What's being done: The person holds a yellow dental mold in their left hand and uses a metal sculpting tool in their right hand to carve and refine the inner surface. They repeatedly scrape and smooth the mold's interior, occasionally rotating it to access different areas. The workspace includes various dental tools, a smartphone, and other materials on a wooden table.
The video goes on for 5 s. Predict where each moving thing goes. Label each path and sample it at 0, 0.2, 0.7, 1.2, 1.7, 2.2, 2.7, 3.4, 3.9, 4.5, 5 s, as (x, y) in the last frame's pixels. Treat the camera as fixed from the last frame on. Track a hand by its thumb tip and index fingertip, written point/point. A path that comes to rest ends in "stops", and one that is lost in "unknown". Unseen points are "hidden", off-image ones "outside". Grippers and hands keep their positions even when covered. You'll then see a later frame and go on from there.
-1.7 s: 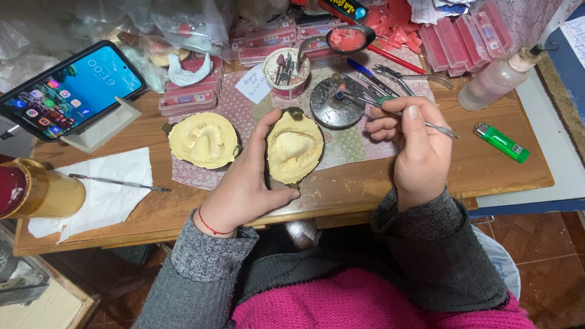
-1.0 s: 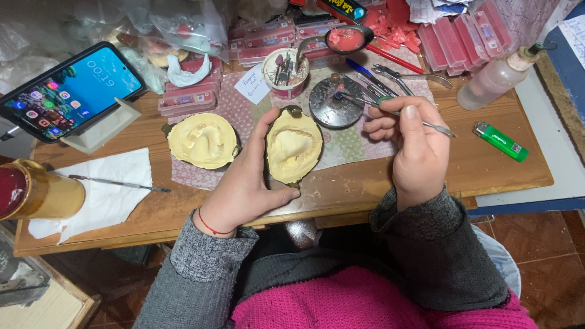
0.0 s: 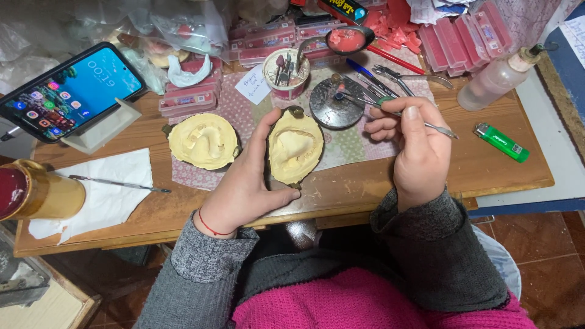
metal sculpting tool: (399, 114) (400, 115) (363, 184) (357, 186) (341, 182) (339, 156) (340, 167) (335, 154) (346, 143) (359, 183) (358, 185)
right hand: (413, 106)/(391, 107) (418, 108)/(393, 107) (376, 183)/(358, 180) (367, 185)/(351, 185) (332, 173)/(330, 180) (324, 141)/(324, 159) (328, 160)/(317, 170) (325, 154)/(316, 155) (340, 133)/(329, 147) (365, 182)/(348, 176) (363, 183)/(346, 180)

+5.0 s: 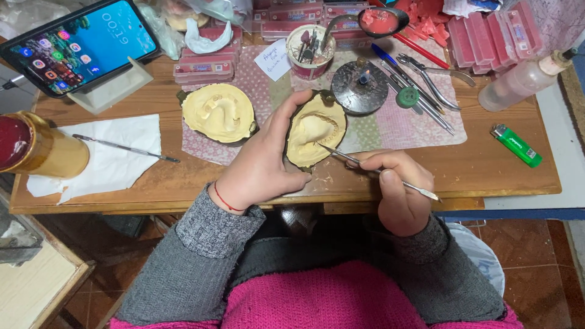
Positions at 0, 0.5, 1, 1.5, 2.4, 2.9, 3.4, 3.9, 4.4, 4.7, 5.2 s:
yellow dental mold in a metal flask: (315, 130) (317, 131) (317, 134) (316, 134) (318, 134) (318, 135) (318, 135) (318, 135) (317, 133) (317, 132) (313, 116)
metal sculpting tool: (379, 172) (386, 150) (371, 187) (376, 184) (378, 180) (367, 178) (378, 187) (378, 190) (398, 172) (388, 165) (463, 139)
left hand: (307, 174)/(306, 90) (304, 175)/(309, 94) (299, 175)/(314, 99) (300, 175)/(314, 101) (298, 173)/(315, 101) (299, 174)/(317, 103) (298, 173)/(317, 103) (299, 175)/(316, 103) (304, 175)/(309, 95) (307, 175)/(307, 93) (313, 165)/(294, 75)
right hand: (386, 170)/(367, 166) (381, 142)/(367, 147) (371, 190)/(358, 177) (374, 188)/(361, 174) (377, 183)/(365, 174) (369, 184)/(362, 175) (375, 187)/(365, 179) (378, 190)/(367, 184) (400, 164)/(384, 168) (380, 153)/(376, 160) (463, 143)/(444, 141)

